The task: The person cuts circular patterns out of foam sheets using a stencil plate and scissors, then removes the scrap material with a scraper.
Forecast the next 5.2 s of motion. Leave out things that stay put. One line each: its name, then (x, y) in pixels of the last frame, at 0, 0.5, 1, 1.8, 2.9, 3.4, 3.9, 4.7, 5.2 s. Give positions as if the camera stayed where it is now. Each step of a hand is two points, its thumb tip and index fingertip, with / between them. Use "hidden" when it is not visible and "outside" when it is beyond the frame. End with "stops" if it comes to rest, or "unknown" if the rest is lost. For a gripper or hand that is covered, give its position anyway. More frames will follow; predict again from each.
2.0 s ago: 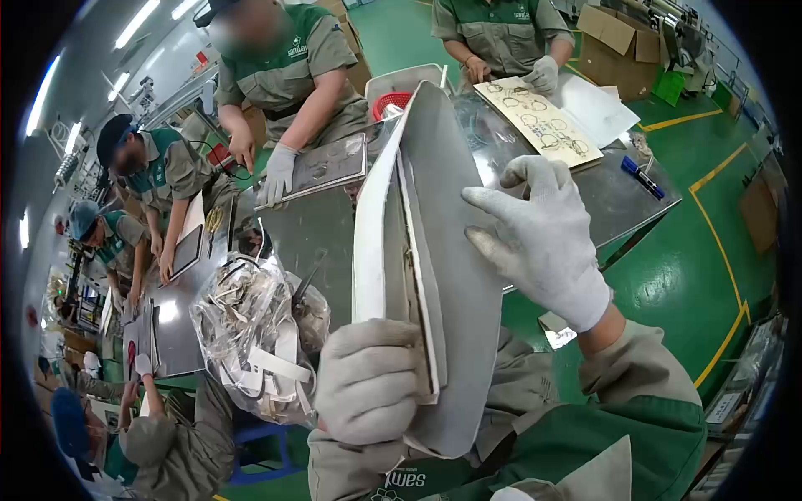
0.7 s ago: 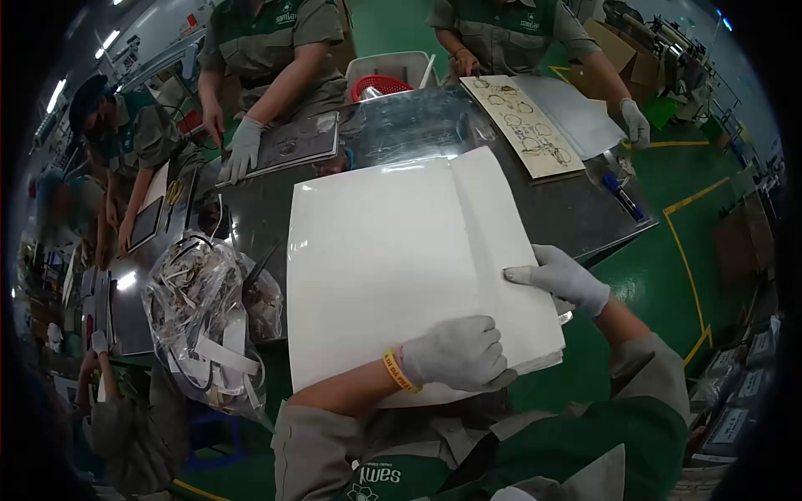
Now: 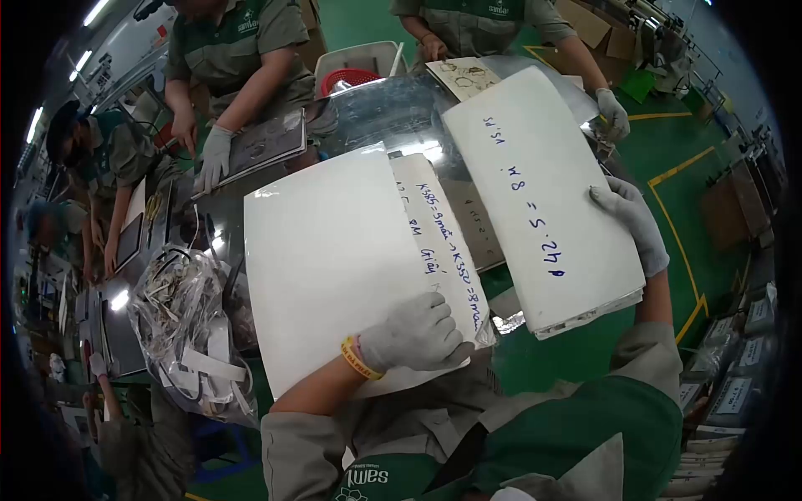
large white paper folder: (328, 263) (323, 262) (308, 260) (231, 295) outside (288, 413) (300, 350) hidden hidden
stencil plate in dated paper cover: (441, 244) (436, 252) (440, 230) (448, 220) (439, 213) stops
paper-wrapped plate marked 42.5: (545, 200) (491, 208) (482, 242) (448, 347) stops
left hand: (466, 341)/(436, 344) (441, 356)/(413, 361) (434, 358)/(409, 362) (237, 468)/(274, 420) outside (268, 454)/(276, 441) (297, 388)/(293, 378) (276, 350)/(276, 349) (295, 352)/(296, 352)
right hand: (592, 190)/(580, 185) (509, 195)/(511, 187) (477, 244)/(462, 241) (498, 208)/(503, 193) outside/(328, 500) (302, 376)/(314, 363) (369, 283)/(359, 279) (371, 342)/(367, 332) (363, 356)/(353, 344)

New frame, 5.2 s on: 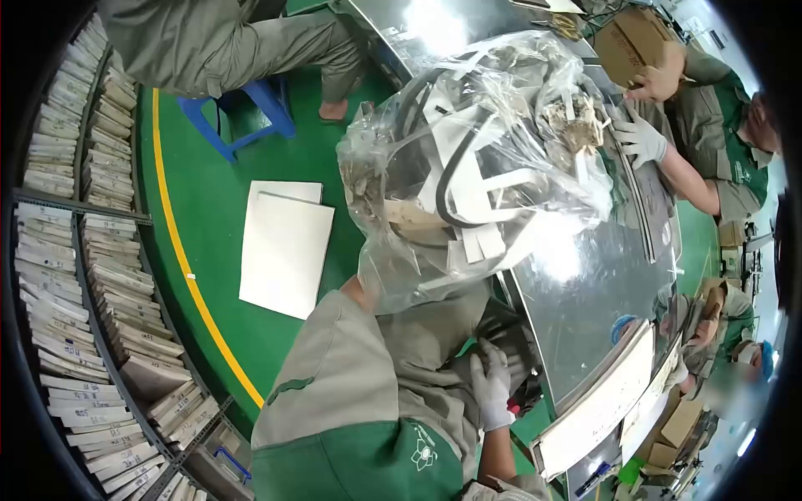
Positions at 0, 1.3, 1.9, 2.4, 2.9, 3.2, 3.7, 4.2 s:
stencil plate in dated paper cover: (599, 401) (612, 416) (585, 395) (597, 396) (586, 380) (584, 381) (596, 393) (628, 401)
clear plastic bag of scraps: (474, 163) (474, 163) (474, 163) (474, 163) (474, 163) (511, 129) (511, 101) (524, 113)
left hand: (422, 231)/(418, 227) (550, 468)/(596, 439) (553, 420)/(565, 408) (534, 469)/(571, 454) (506, 333)/(534, 298) (479, 234)/(517, 182) (479, 194)/(511, 112) (682, 62)/(668, 41)
right hand: (474, 359)/(482, 343) (603, 469)/(620, 464) (578, 461)/(589, 461) (552, 440)/(563, 442) (542, 433)/(568, 438) (539, 432)/(563, 435) (572, 457)/(583, 452) (625, 456)/(634, 445)

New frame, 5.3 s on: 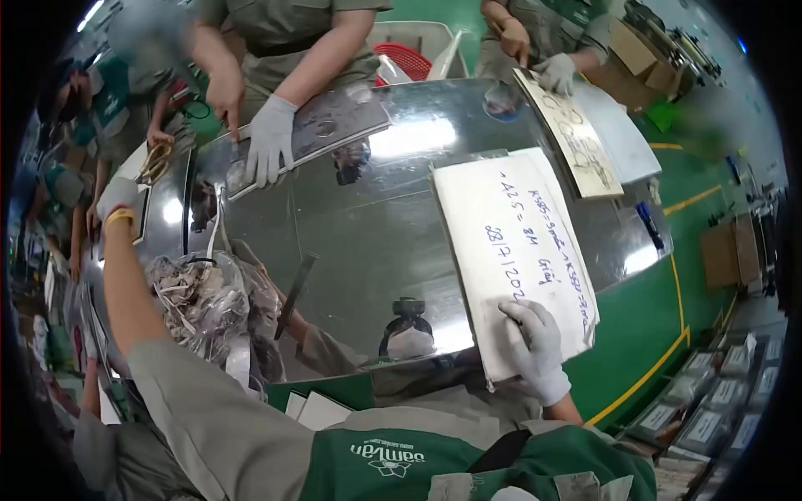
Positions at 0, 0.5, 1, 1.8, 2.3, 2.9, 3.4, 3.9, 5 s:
stencil plate in dated paper cover: (516, 257) (573, 290) (575, 281) (574, 283) (514, 281) (511, 302) (473, 295) (510, 294) (549, 292)
gold-handled scissors: (150, 169) (513, 383) (582, 357) (509, 340) (605, 337) (551, 314) (409, 445) (594, 364) (569, 402)
left hand: (135, 185)/(129, 189) (506, 379)/(513, 377) (542, 366)/(540, 321) (548, 373)/(537, 325) (466, 345)/(460, 332) (481, 373)/(455, 354) (462, 389)/(466, 365) (478, 373)/(479, 350) (510, 361)/(495, 335)
right hand: (513, 324)/(507, 307) (577, 373)/(536, 373) (606, 399)/(590, 355) (547, 355)/(561, 340) (607, 350)/(613, 332) (573, 333)/(579, 318) (445, 458)/(450, 458) (582, 400)/(609, 360) (574, 431)/(578, 393)

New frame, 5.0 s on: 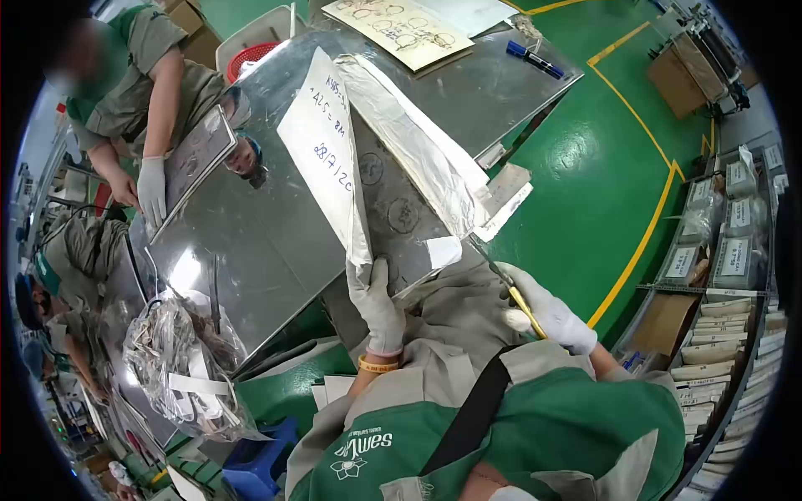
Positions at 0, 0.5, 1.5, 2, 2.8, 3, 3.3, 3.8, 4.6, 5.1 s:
stencil plate in dated paper cover: (373, 175) (370, 181) (368, 179) (364, 174) (358, 178) (355, 180) (343, 180) (357, 191) (354, 187) (349, 196)
gold-handled scissors: (504, 282) (481, 270) (465, 242) (461, 236) (431, 202) (420, 191) (398, 176) (383, 153) (354, 115) (342, 106)
taped white paper strip: (420, 157) (417, 158) (414, 153) (413, 145) (401, 141) (398, 141) (394, 139) (393, 130) (425, 190) (412, 202)
left hand: (379, 263)/(359, 244) (378, 268)/(361, 254) (387, 269)/(356, 248) (385, 264)/(362, 244) (386, 279)/(377, 266) (393, 284)/(376, 271) (373, 274)/(366, 257) (395, 289)/(382, 272) (286, 283)/(282, 264) (185, 429)/(191, 423)
right hand: (499, 317)/(501, 268) (463, 294)/(471, 257) (445, 249)/(461, 258) (452, 260)/(461, 214) (415, 209)/(427, 221) (411, 204)/(423, 210) (383, 181)/(391, 194) (365, 154)/(380, 172) (333, 111)/(354, 130) (325, 100)/(344, 115)

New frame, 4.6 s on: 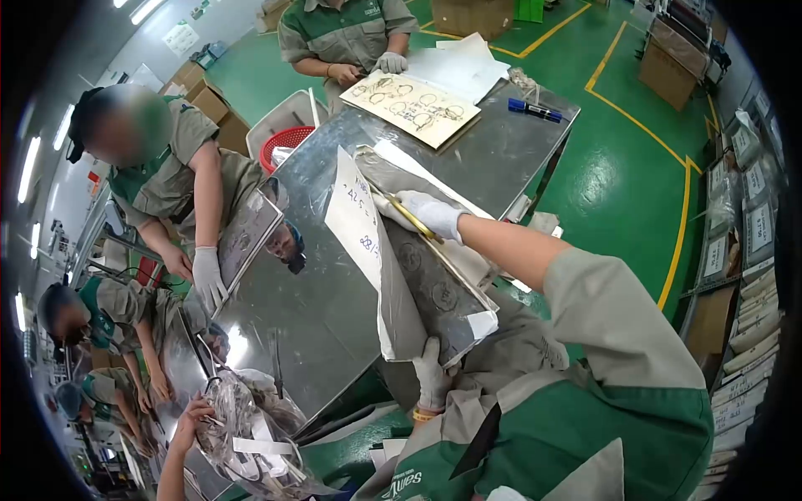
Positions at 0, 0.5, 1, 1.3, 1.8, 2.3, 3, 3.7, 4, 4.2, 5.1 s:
stencil plate in dated paper cover: (401, 263) (395, 270) (395, 270) (397, 267) (383, 269) (383, 269) (383, 269) (383, 269) (393, 261) stops
gold-handled scissors: (391, 200) (379, 192) (396, 171) (445, 208) (505, 178) (373, 298) (419, 258) (504, 214) (469, 237) (466, 250) (494, 220)
taped white paper strip: (461, 257) (452, 267) (431, 229) (408, 187) (468, 197) (375, 361) (201, 383) (193, 393) (188, 400) stops
left hand: (349, 350)/(344, 334) (242, 484)/(249, 479) (370, 380)/(385, 349) (405, 342)/(406, 328) (407, 370)/(343, 349) (381, 366)/(335, 341) (193, 415)/(191, 411) (173, 379)/(154, 371) (449, 359)/(419, 311) (451, 346)/(429, 308) (484, 336)/(448, 292)
right hand: (373, 200)/(392, 213) (363, 189)/(381, 199) (377, 172)/(387, 180) (455, 222)/(458, 193) (481, 193)/(484, 175) (382, 341)/(365, 303) (409, 289)/(408, 265) (487, 231)/(492, 225) (458, 267)/(465, 250) (465, 273)/(475, 252) (483, 234)/(487, 226)

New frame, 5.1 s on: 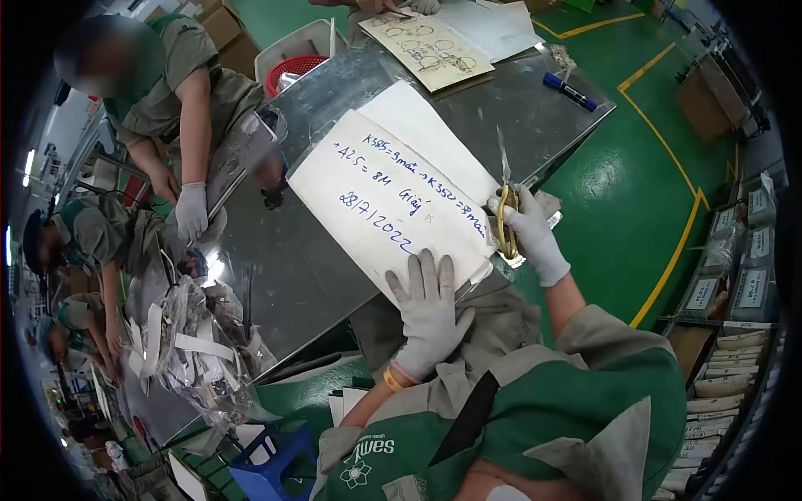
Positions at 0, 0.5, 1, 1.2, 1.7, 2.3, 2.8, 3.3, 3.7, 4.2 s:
stencil plate in dated paper cover: (391, 210) (387, 214) (389, 220) (390, 222) (384, 220) (389, 218) (372, 226) (375, 205) (369, 209) (372, 214)
gold-handled scissors: (506, 190) (517, 190) (506, 189) (501, 190) (496, 193) (506, 195) (465, 244) (510, 196) stops
left hand: (469, 311)/(442, 257) (507, 284)/(477, 223) (346, 270)/(326, 254) (322, 270)/(325, 254) (362, 247)/(374, 233) (357, 242)/(364, 225) (369, 245)/(371, 228) (353, 247)/(359, 227) (343, 250)/(357, 228) (349, 251)/(357, 230)
right hand: (492, 203)/(497, 195) (505, 196)/(502, 196) (493, 215)/(502, 196) (496, 219)/(499, 199) (496, 219)/(494, 194) (486, 233)/(494, 200) (462, 265)/(464, 224) (502, 222)/(506, 202) (491, 212)/(495, 196) (493, 209)/(498, 194)

